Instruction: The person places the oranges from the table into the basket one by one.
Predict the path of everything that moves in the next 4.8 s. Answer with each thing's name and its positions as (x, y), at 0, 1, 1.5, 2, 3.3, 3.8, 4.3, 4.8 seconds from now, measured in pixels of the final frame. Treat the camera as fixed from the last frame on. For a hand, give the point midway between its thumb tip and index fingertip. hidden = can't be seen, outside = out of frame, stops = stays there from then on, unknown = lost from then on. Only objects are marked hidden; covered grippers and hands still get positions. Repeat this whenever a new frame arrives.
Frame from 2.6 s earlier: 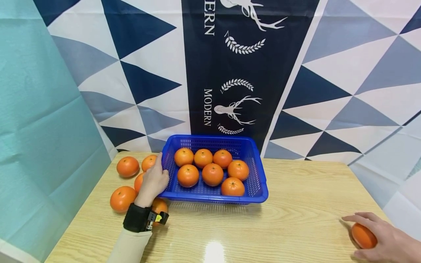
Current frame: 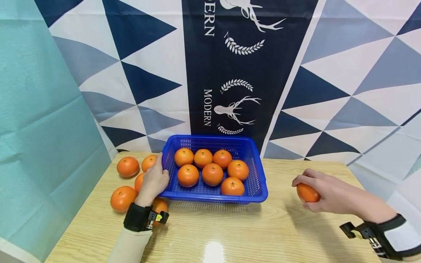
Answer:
orange: (310, 192) (276, 168) (262, 162) (244, 151) (237, 143) (238, 146) (238, 149) (238, 150)
right hand: (304, 198) (273, 175) (260, 169) (245, 157) (238, 146) (238, 149) (238, 153) (237, 154)

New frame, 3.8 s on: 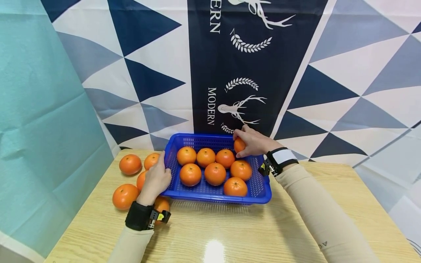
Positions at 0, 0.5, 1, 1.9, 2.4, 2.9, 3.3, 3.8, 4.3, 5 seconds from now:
right hand: (242, 149) (241, 153) (240, 154) (241, 154) (243, 155) (245, 149) (256, 146) (272, 156) (272, 155) (268, 163)

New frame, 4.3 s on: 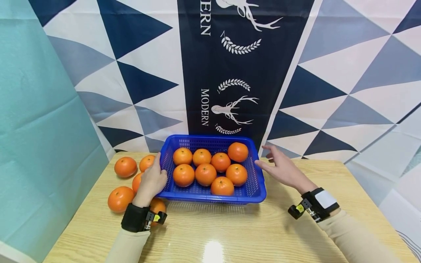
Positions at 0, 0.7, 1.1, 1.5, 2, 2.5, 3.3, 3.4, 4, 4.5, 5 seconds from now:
orange: (238, 152) (238, 152) (241, 153) (251, 155) (272, 158) stops
blue plastic basket: (210, 169) (210, 169) (214, 170) (223, 172) (248, 178) stops
left hand: (168, 160) (168, 160) (172, 157) (174, 154) (178, 153) (180, 155) (187, 157) (186, 160) (178, 192) (176, 208) (170, 212)
right hand: (265, 154) (262, 161) (265, 162) (277, 165) (301, 168) stops

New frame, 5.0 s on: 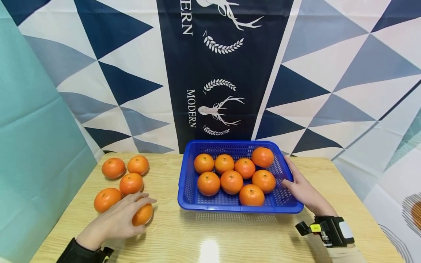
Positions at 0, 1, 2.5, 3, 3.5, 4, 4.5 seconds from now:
orange: (141, 213) (148, 186) (226, 184) (228, 193) (226, 194) stops
left hand: (157, 216) (166, 188) (238, 189) (239, 197) (236, 198) stops

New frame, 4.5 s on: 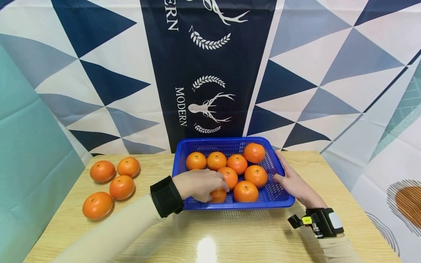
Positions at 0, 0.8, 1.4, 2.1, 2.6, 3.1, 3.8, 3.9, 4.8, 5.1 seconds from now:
left hand: (226, 195) (226, 198) (228, 198) (222, 182) (205, 174) (175, 167) (149, 169) (146, 170) (138, 183) (139, 187)

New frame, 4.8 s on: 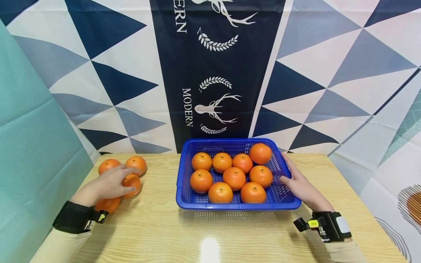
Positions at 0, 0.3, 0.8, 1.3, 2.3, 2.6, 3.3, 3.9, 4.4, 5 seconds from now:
orange: (130, 186) (130, 185) (131, 186) (133, 186) (133, 172) (135, 170) (160, 168) (181, 163) (202, 165) (215, 167)
left hand: (145, 181) (145, 186) (145, 187) (147, 187) (146, 173) (149, 171) (173, 167) (193, 161) (211, 166) (228, 167)

